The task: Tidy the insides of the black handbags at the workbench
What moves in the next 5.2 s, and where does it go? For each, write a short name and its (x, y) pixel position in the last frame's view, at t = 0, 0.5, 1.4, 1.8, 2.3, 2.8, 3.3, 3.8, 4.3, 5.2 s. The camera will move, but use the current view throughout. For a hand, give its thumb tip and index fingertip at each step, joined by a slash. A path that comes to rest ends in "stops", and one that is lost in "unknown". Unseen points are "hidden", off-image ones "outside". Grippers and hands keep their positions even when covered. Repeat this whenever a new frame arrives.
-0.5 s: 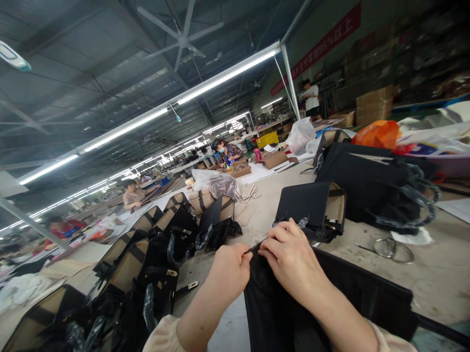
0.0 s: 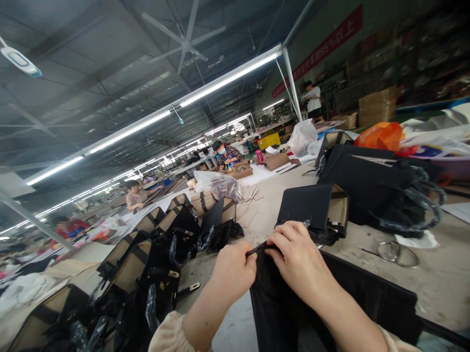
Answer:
black handbag with tan sides: (319, 303) (319, 302) (320, 298) (321, 299) (321, 299) (322, 300) (318, 300) (313, 299) (298, 299) (295, 305)
left hand: (252, 255)/(253, 262) (261, 257)/(262, 257) (262, 254)/(260, 260) (272, 257)/(264, 260) (268, 251)/(261, 263) (270, 249)/(258, 262) (264, 248)/(254, 259) (272, 251)/(266, 261) (264, 242)/(255, 254) (245, 244)/(242, 250)
right hand: (269, 247)/(269, 249) (268, 247)/(267, 254) (282, 244)/(277, 228) (280, 245)/(278, 238) (278, 242)/(276, 238) (278, 240)/(276, 239) (277, 241)/(280, 248) (284, 245)/(284, 251) (306, 262)/(304, 261) (326, 264)/(333, 275)

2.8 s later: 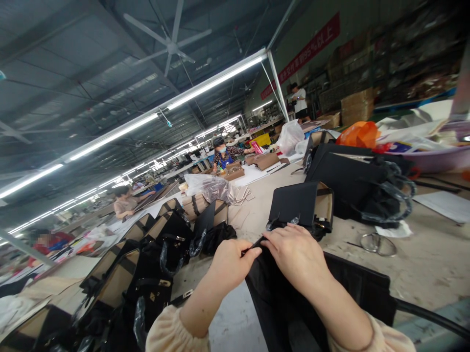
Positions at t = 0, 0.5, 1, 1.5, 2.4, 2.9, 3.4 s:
black handbag with tan sides: (308, 297) (305, 297) (301, 297) (286, 298) (284, 304) (276, 305) (266, 314)
left hand: (259, 250)/(247, 265) (253, 250)/(244, 262) (260, 252)/(255, 262) (253, 244)/(244, 257) (235, 247)/(232, 253) (242, 242)/(239, 251) (212, 240)/(215, 267)
right hand: (266, 241)/(265, 239) (266, 242)/(269, 249) (272, 245)/(272, 251) (293, 260)/(292, 259) (312, 261)/(319, 271) (310, 255)/(319, 264) (291, 255)/(300, 263)

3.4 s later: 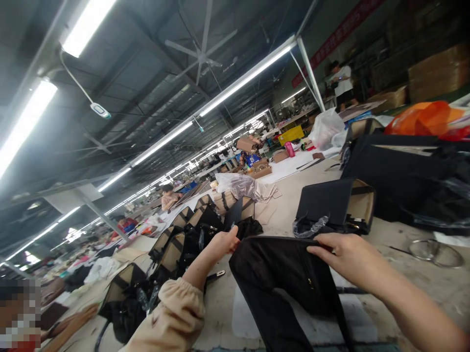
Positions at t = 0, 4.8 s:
black handbag with tan sides: (286, 291) (262, 283)
left hand: (240, 228)/(243, 250) (222, 291)/(225, 308)

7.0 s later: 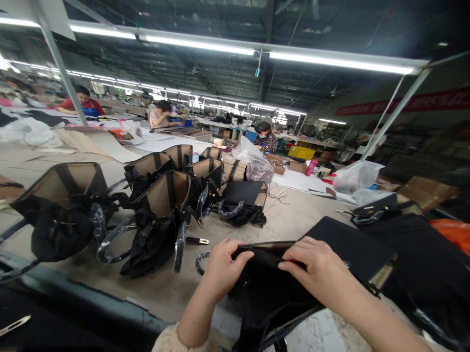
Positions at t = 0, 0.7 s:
right hand: (281, 264)/(285, 268) (346, 290)/(334, 278)

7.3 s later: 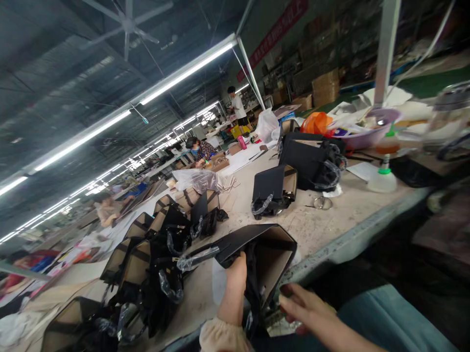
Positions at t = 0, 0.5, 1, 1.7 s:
black handbag with tan sides: hidden (256, 249) (262, 242) (264, 243)
right hand: (279, 296)/(277, 296) (260, 273)/(263, 275) (275, 253)/(283, 265) (285, 263)/(280, 242)

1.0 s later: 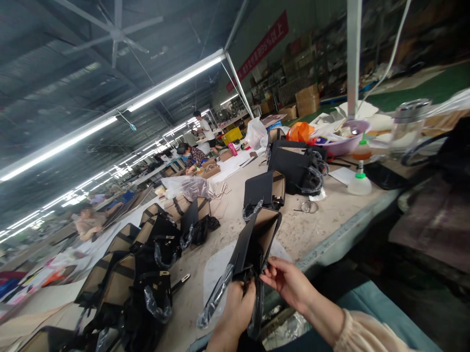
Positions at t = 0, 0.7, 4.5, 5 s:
black handbag with tan sides: (253, 249) (256, 250) (247, 275) (245, 269)
left hand: (251, 280)/(258, 288) (261, 276)/(260, 263) (244, 306)/(247, 285) (247, 304)/(242, 291)
right hand: (266, 260)/(275, 271) (276, 269)/(271, 248) unknown

